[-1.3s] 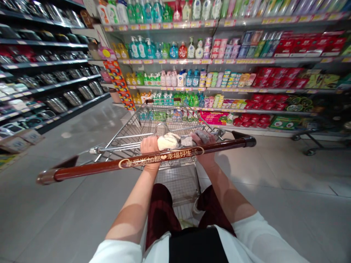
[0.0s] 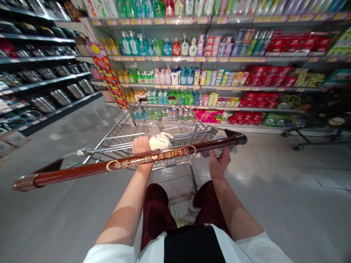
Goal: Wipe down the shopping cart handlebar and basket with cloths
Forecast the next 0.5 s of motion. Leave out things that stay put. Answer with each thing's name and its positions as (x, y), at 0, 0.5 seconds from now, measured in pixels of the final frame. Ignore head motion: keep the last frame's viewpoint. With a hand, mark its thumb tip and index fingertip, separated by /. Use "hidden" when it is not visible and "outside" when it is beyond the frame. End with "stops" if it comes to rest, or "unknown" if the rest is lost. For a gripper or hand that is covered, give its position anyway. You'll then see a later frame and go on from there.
right hand: (211, 149)/(216, 145) (209, 151)/(207, 146)

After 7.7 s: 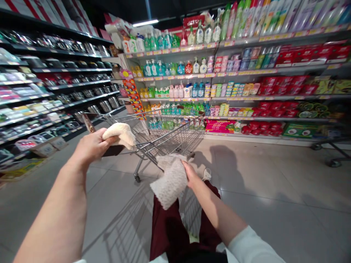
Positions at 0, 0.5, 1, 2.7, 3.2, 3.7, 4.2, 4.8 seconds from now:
metal shopping cart: (160, 140) (156, 138) (152, 142) (168, 149) (168, 148) (162, 147) (161, 148) (163, 146)
cream cloth: hidden (149, 139) (136, 154) hidden (124, 164) (150, 169) (165, 165) (182, 161)
gray cloth: (170, 180) (251, 230) (229, 203) (196, 152) (195, 150) (193, 146) (190, 149) (188, 148)
right hand: (179, 160)/(174, 161) (258, 219)/(252, 222) (234, 191)/(230, 191) (194, 149)/(195, 149) (193, 149)/(194, 149) (191, 149)/(192, 147) (188, 151)/(190, 149) (185, 151)/(187, 148)

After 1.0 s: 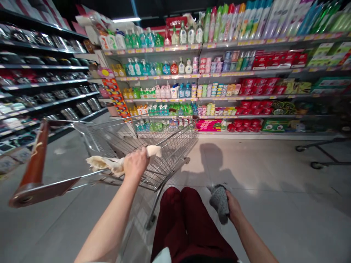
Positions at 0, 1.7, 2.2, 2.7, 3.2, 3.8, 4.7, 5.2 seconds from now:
metal shopping cart: (137, 148) (156, 154) (155, 153) (149, 152) stops
cream cloth: (118, 162) hidden (104, 177) (135, 178) (152, 172) (170, 165) (138, 175) hidden
gray cloth: (219, 202) (185, 154) (184, 152) (181, 149) (178, 151) (176, 151) (176, 152) (155, 161)
right hand: (223, 189)/(220, 189) (182, 151)/(184, 151) (182, 152)/(183, 151) (179, 151)/(180, 149) (176, 154)/(179, 151) (173, 154)/(176, 151) (174, 156)/(177, 154) (158, 166)/(158, 161)

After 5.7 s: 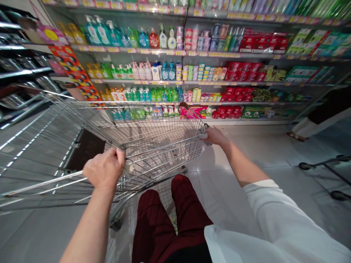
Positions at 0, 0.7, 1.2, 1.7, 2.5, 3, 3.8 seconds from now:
metal shopping cart: (118, 145) (125, 146) (121, 143) (123, 144) (126, 144) (136, 142) (133, 149)
cream cloth: hidden (125, 172) hidden hidden hidden hidden (90, 175)
gray cloth: (205, 134) (171, 145) (200, 136) (148, 150) (201, 136) (202, 143) (203, 148)
left hand: (116, 151)/(114, 156) (116, 150)/(114, 157) (117, 150)/(115, 157) (116, 150)/(114, 155) (117, 149)/(114, 156) (166, 145)/(161, 150) (80, 161)/(79, 167)
right hand: (203, 139)/(203, 135) (176, 151)/(173, 145) (198, 140)/(199, 137) (142, 163)/(147, 151) (196, 139)/(200, 136) (196, 146)/(201, 144) (196, 151)/(203, 149)

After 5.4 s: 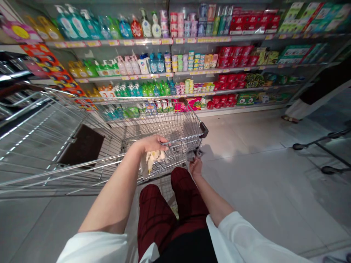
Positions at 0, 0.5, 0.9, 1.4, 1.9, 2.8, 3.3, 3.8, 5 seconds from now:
metal shopping cart: (118, 140) (119, 139) (118, 139) (118, 140) (119, 142) (119, 141) (118, 141) (121, 141) (136, 138)
cream cloth: (154, 159) (154, 158) (153, 160) (154, 160) (154, 161) (154, 159) (154, 160) (156, 160) (125, 163)
gray cloth: (195, 154) (196, 154) (215, 139) (185, 153) (173, 162) (169, 159) (166, 157) (171, 147) (182, 142)
left hand: (170, 153)/(168, 151) (170, 152)/(168, 150) (170, 150)/(170, 149) (169, 150)/(169, 148) (170, 150)/(169, 147) (169, 149)/(168, 146) (170, 147)/(167, 147) (168, 142)/(166, 147) (113, 145)/(113, 153)
right hand: (191, 159)/(190, 152) (193, 152)/(193, 148) (206, 142)/(208, 137) (182, 154)/(182, 149) (170, 164)/(167, 161) (147, 172)/(144, 167) (154, 167)/(149, 166) (172, 146)/(170, 140) (187, 134)/(185, 130)

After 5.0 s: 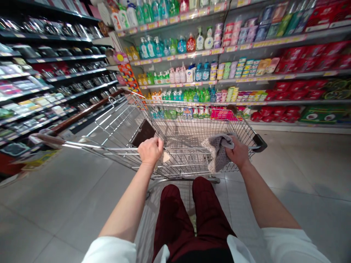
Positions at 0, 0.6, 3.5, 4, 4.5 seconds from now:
metal shopping cart: (177, 137) (187, 134) (190, 136) (186, 133) (189, 133)
cream cloth: (165, 156) (174, 148) (178, 150) stops
gray cloth: (218, 150) (232, 150) hidden hidden (176, 166)
left hand: (160, 139)/(157, 146) (177, 134)/(173, 136) (178, 134)/(176, 137) stops
right hand: (226, 144)/(225, 139) (242, 145)/(242, 139) unknown

